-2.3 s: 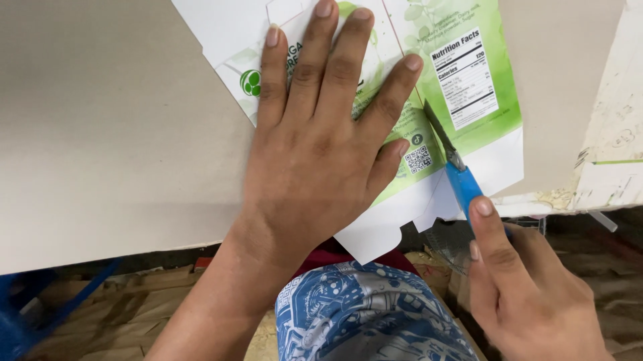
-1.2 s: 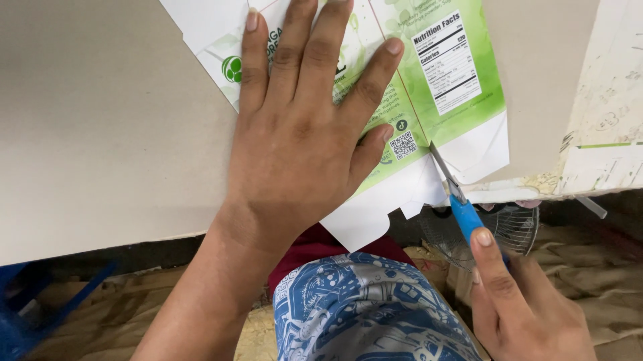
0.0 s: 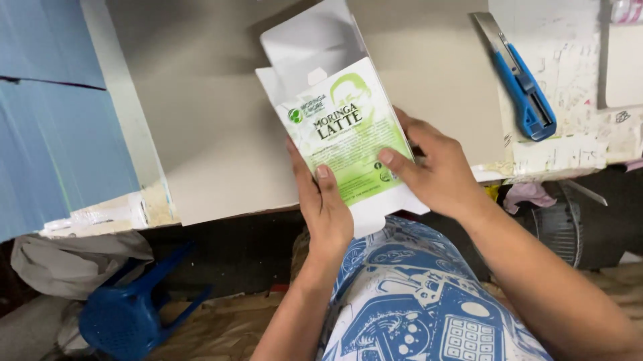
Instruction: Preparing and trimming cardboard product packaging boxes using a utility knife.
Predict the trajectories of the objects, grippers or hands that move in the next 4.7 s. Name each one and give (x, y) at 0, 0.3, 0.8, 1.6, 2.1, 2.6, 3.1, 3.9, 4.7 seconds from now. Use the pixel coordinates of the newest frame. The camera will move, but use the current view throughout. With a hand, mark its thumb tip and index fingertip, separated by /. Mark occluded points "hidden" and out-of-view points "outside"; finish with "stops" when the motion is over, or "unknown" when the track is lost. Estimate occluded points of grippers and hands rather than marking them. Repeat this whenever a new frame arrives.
green and white Moringa Latte carton: (340, 125) (327, 143) (318, 160) (376, 257) (395, 265) (400, 276) (371, 260) (415, 255) (420, 285)
left hand: (321, 165)/(295, 137) (321, 191)/(278, 160) (324, 211)/(269, 182) (376, 280)/(363, 265) (436, 327)/(433, 318) (443, 341)/(441, 336) (384, 317)/(370, 317) (360, 255)/(359, 253) (346, 260)/(353, 257)
right hand: (381, 156)/(390, 115) (385, 175)/(394, 143) (388, 210)/(386, 174) (458, 286)/(443, 228) (461, 345)/(464, 313) (469, 360)/(473, 339) (465, 349)/(479, 314) (519, 333)/(525, 227) (566, 341)/(535, 279)

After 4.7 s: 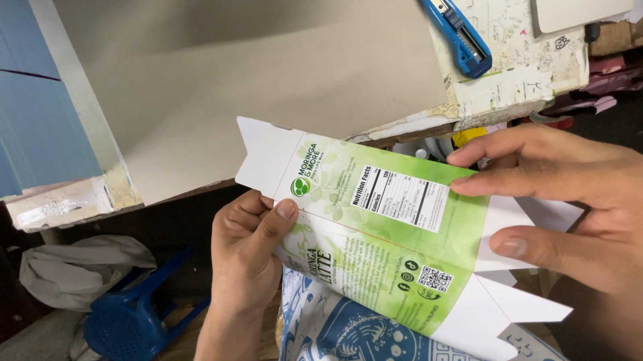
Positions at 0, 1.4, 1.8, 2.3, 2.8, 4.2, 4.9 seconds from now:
green and white Moringa Latte carton: (380, 231) (289, 112) (292, 83) (274, 70) stops
blue utility knife: (455, 28) (455, 28) (419, 7) (339, 67) (337, 71) (345, 87) (365, 99)
left hand: (288, 205)/(299, 204) (250, 76)/(251, 84) (290, 67)/(274, 52) (305, 71)/(290, 57) (291, 74)/(284, 60) (285, 70)/(269, 59) (284, 70)/(263, 61)
right hand: (494, 239)/(465, 189) (444, 36)/outside (423, 17)/outside (356, 84)/(331, 47) (356, 90)/(332, 54) (366, 110)/(339, 69) (385, 116)/(359, 80)

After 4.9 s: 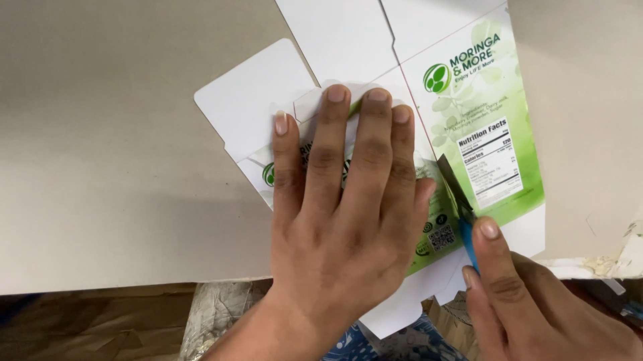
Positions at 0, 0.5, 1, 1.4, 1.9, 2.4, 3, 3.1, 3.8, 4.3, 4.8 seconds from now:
green and white Moringa Latte carton: (387, 145) (387, 145) (387, 145) (387, 145) (378, 156) (365, 203) (345, 307) outside outside outside outside
blue utility knife: (469, 241) (475, 263) (480, 285) outside outside stops
left hand: (430, 179)/(392, 113) (426, 168)/(395, 104) (427, 169)/(398, 101) (417, 229)/(391, 170) (265, 218)/(282, 164) (274, 246)/(276, 158) outside/(74, 268) unknown
right hand: (479, 284)/(492, 223) (482, 309)/(493, 250) (485, 326)/(497, 272) (620, 272)/outside (426, 222)/(525, 123) (470, 266)/(453, 182) outside/(444, 347) outside/(444, 358) unknown

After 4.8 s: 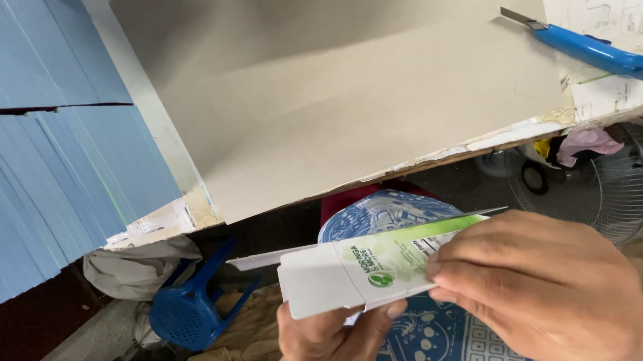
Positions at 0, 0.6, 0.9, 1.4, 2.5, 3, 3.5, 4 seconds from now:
green and white Moringa Latte carton: (384, 263) (422, 265) (426, 269) (431, 273) (433, 272) (420, 257) (425, 266) (409, 271)
left hand: (400, 295)/(385, 271) (442, 321)/(418, 313) (444, 319)/(426, 325) (448, 357)/(427, 338) outside/(441, 359) (460, 325)/(461, 312) (474, 333)/(483, 326) (484, 342)/(500, 332)
right hand: (440, 304)/(438, 270) (462, 326)/(455, 299) (461, 349)/(464, 317) (479, 342)/(481, 308) outside/(460, 331) (514, 342)/(504, 302) (514, 349)/(503, 307) (529, 348)/(524, 311)

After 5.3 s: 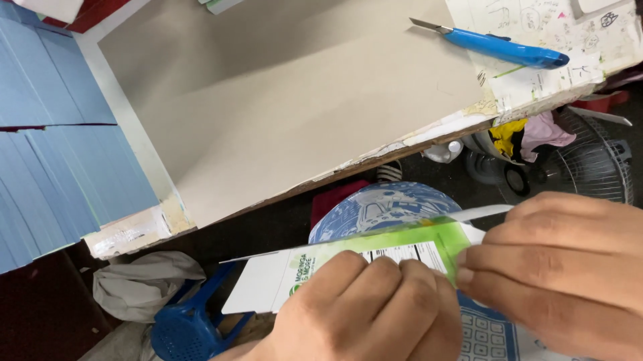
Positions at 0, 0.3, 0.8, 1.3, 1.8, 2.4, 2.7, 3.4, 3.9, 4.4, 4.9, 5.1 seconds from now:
green and white Moringa Latte carton: (362, 261) (365, 261) (377, 263) (345, 259) (305, 116) (300, 94) (300, 94) (300, 94) (294, 137) (284, 199) (299, 262) (291, 274)
left hand: (412, 279)/(431, 285) (428, 288)/(431, 280) (390, 281)/(375, 267) (311, 238)/(248, 215) (322, 144)/(301, 102) (332, 136)/(327, 94) (332, 138)/(320, 96) (334, 150)/(319, 102) (281, 141)/(228, 145) (254, 224)/(249, 183) (295, 348)/(237, 259) outside/(228, 284)
right hand: (483, 316)/(464, 278) (475, 304)/(463, 268) (489, 254)/(486, 234) (444, 199)/(447, 193) (372, 121)/(377, 105) (320, 146)/(339, 90) (291, 104)/(320, 48) (350, 135)/(362, 91) (320, 118)/(316, 105) (329, 236)/(315, 146) (426, 323)/(375, 197) (429, 327)/(379, 207)

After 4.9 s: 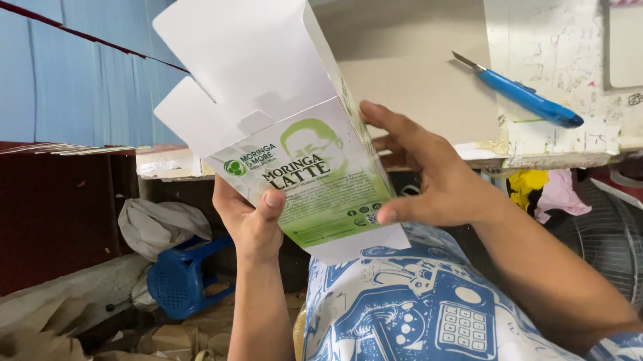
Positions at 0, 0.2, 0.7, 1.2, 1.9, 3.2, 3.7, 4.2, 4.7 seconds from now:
green and white Moringa Latte carton: (296, 150) (288, 156) (254, 124) (264, 65) (241, 81) (351, 77) (393, 70) (371, 79) (343, 117)
left hand: (274, 196)/(250, 142) (269, 212)/(239, 149) (229, 168)/(206, 110) (237, 106)/(236, 59) (220, 108)/(217, 62) (284, 168)/(283, 157) (323, 53)/(338, 24) (310, 19)/outside (292, 52)/(346, 50)
right hand: (379, 219)/(368, 108) (380, 234)/(369, 124) (342, 204)/(336, 107) (296, 129)/(322, 35) (312, 78)/(332, 91) (425, 111)/(424, 89) (455, 5)/outside (447, 20)/outside (415, 48)/(400, 67)

